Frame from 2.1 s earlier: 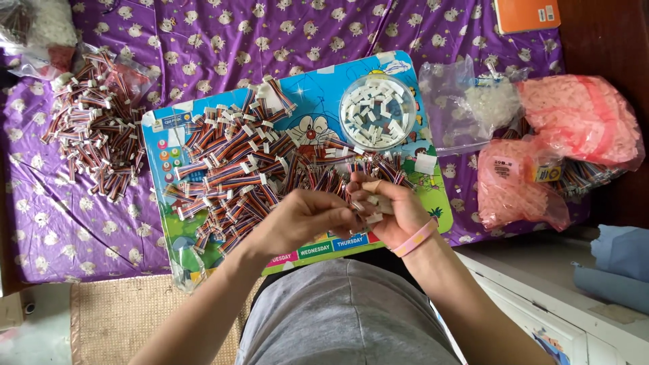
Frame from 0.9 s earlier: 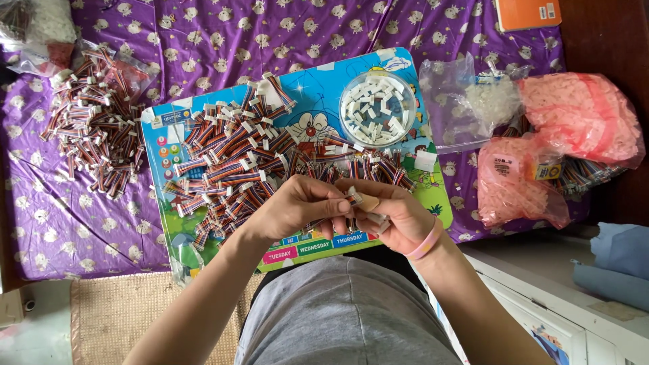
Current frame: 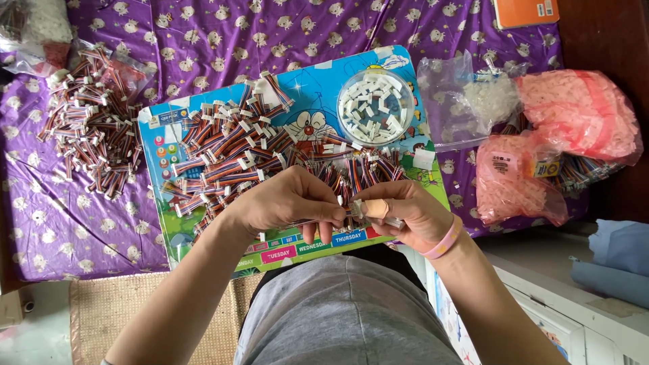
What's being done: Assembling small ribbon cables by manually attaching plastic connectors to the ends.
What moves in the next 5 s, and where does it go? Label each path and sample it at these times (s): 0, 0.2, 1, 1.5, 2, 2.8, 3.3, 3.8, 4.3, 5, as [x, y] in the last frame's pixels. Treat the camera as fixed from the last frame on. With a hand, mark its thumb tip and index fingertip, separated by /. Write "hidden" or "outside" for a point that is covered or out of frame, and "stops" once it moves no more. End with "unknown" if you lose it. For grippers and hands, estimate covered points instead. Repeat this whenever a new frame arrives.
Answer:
handful of white plastic connectors: [392, 221] [392, 221] [394, 227] [378, 206] [379, 205] [369, 205] [378, 200] [374, 217] [388, 200] hidden
multicolored ribbon cable: [343, 214] [342, 214] [345, 215] [345, 209] [342, 204] [339, 204] [342, 188] [342, 193] hidden hidden
left hand: [344, 219]/[344, 227] [345, 220]/[344, 228] [344, 220]/[344, 226] [346, 213]/[346, 224] [336, 203]/[342, 222] [333, 200]/[337, 210] [335, 193]/[327, 193] [337, 199]/[330, 201] [318, 203]/[299, 200] [338, 198]/[345, 194]
right hand: [368, 211]/[358, 202] [367, 213]/[356, 201] [357, 213]/[350, 204] [350, 209]/[350, 202] [349, 202]/[349, 195] [342, 203]/[341, 195] [351, 191]/[351, 184] [351, 198]/[347, 188] [377, 167]/[366, 173] [346, 205]/[336, 210]

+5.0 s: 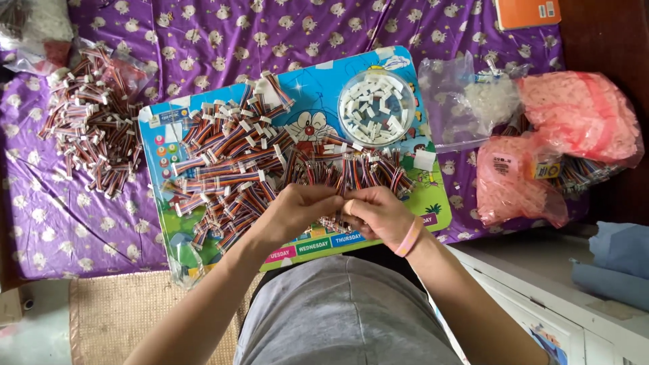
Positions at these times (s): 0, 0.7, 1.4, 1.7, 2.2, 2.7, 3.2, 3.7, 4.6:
handful of white plastic connectors: hidden hidden [368, 204] [373, 209] [384, 229] [393, 225] [393, 230] [381, 209] hidden
multicolored ribbon cable: [341, 206] [345, 190] [341, 206] [340, 207] [343, 207] [342, 216] [343, 216] [345, 213] [344, 208]
left hand: [338, 200]/[345, 195] [337, 175]/[345, 186] [338, 191]/[346, 197] [334, 200]/[340, 210] [344, 217]/[350, 224] [342, 219]/[342, 228] [342, 219]/[342, 226] [345, 212]/[343, 224] [342, 199]/[347, 215]
right hand: [346, 206]/[336, 211] [364, 196]/[363, 211] [366, 179]/[341, 171] [359, 186]/[334, 176] [353, 214]/[341, 200] [363, 212]/[352, 202] [357, 217]/[350, 203] [351, 213]/[351, 204] [356, 207]/[351, 199]

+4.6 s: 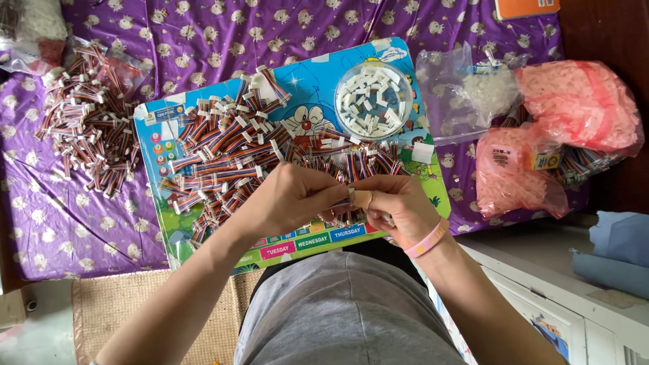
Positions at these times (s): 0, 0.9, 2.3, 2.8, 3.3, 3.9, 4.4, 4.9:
handful of white plastic connectors: hidden [377, 200] hidden [368, 209] [383, 223] hidden hidden [378, 194]
multicolored ribbon cable: hidden hidden hidden [354, 187] [364, 215] [340, 187] [365, 190] [364, 203]
left hand: [340, 191]/[345, 207] [335, 201]/[340, 215] [359, 184]/[362, 166] [358, 186]/[355, 181] [302, 135]/[327, 157] [339, 159]/[352, 165] [358, 187]/[361, 196] [365, 210]/[372, 215]
right hand: [354, 199]/[350, 191] [344, 202]/[344, 194] [367, 185]/[366, 189] [353, 185]/[342, 189] [354, 205]/[366, 216] [349, 213]/[345, 212] [370, 168]/[360, 171] [370, 176]/[354, 164]

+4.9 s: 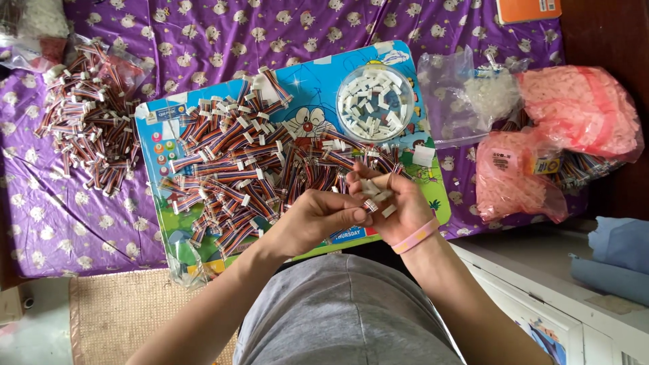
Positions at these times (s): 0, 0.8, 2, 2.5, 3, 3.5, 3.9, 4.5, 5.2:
handful of white plastic connectors: [378, 197] [374, 214] [391, 217] [389, 220] [388, 219] [381, 200] [375, 201] [369, 201] [364, 208]
multicolored ribbon cable: [365, 207] [349, 198] [345, 206] [343, 206] [344, 207] [343, 206] [340, 203] [338, 201] hidden
left hand: [366, 213]/[373, 219] [351, 202]/[354, 211] [343, 214]/[342, 219] [342, 210]/[342, 216] [342, 210]/[344, 216] [343, 210]/[343, 215] [341, 200]/[340, 210] [335, 198]/[338, 210] [328, 136]/[329, 130]
right hand: [371, 179]/[355, 167] [358, 194]/[352, 183] [361, 205]/[351, 191] [354, 206]/[348, 193] [352, 204]/[349, 197] [349, 205]/[349, 199] [342, 200]/[343, 193] [340, 201]/[340, 192] [345, 179]/[341, 190]

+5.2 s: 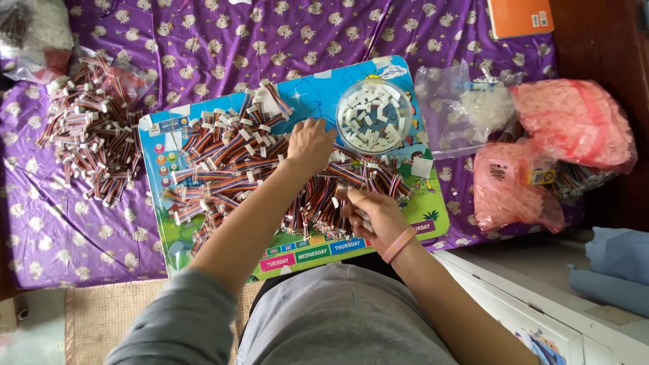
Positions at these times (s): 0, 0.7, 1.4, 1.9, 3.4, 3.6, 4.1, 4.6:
handful of white plastic connectors: [363, 218] hidden hidden [369, 197] [388, 224] [389, 224] [383, 217] [377, 211]
multicolored ribbon cable: hidden [346, 158] [347, 193] [343, 200] [342, 217] stops
left hand: [327, 147]/[328, 141] [345, 185]/[349, 167] [356, 189]/[361, 201] [338, 186]/[345, 197] [341, 219]/[343, 225] stops
right hand: [344, 189]/[340, 200] [352, 186]/[343, 189] [356, 176]/[353, 191] [366, 180]/[349, 170] [363, 211]/[352, 204] [359, 212]/[349, 203] [355, 213]/[349, 207] [345, 217]/[345, 211]

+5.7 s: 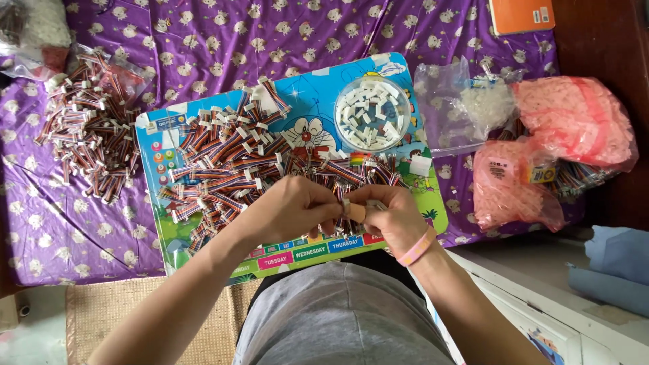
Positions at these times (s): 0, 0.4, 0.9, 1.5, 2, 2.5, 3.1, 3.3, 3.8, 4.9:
handful of white plastic connectors: [375, 206] [370, 211] [392, 201] [383, 204] [373, 207] [376, 206] [378, 205] [379, 204] [373, 221] hidden
multicolored ribbon cable: hidden hidden hidden [347, 180] [335, 181] [341, 229] [352, 200] [351, 211] [342, 224] [323, 240]
left hand: [340, 208]/[340, 224] [335, 210]/[334, 226] [331, 169]/[337, 159] [347, 173]/[360, 179] [330, 157]/[346, 157] [364, 207]/[363, 226] [353, 199]/[359, 205] [342, 198]/[350, 202] [353, 228]/[358, 236] [346, 238]/[347, 246]
right hand: [345, 209]/[343, 201] [340, 213]/[339, 206] [382, 173]/[371, 175] [352, 195]/[356, 201] [346, 203]/[345, 208] [343, 187]/[343, 197] [368, 180]/[356, 194] [379, 193]/[354, 175] [362, 206]/[348, 198] [362, 231]/[352, 217]

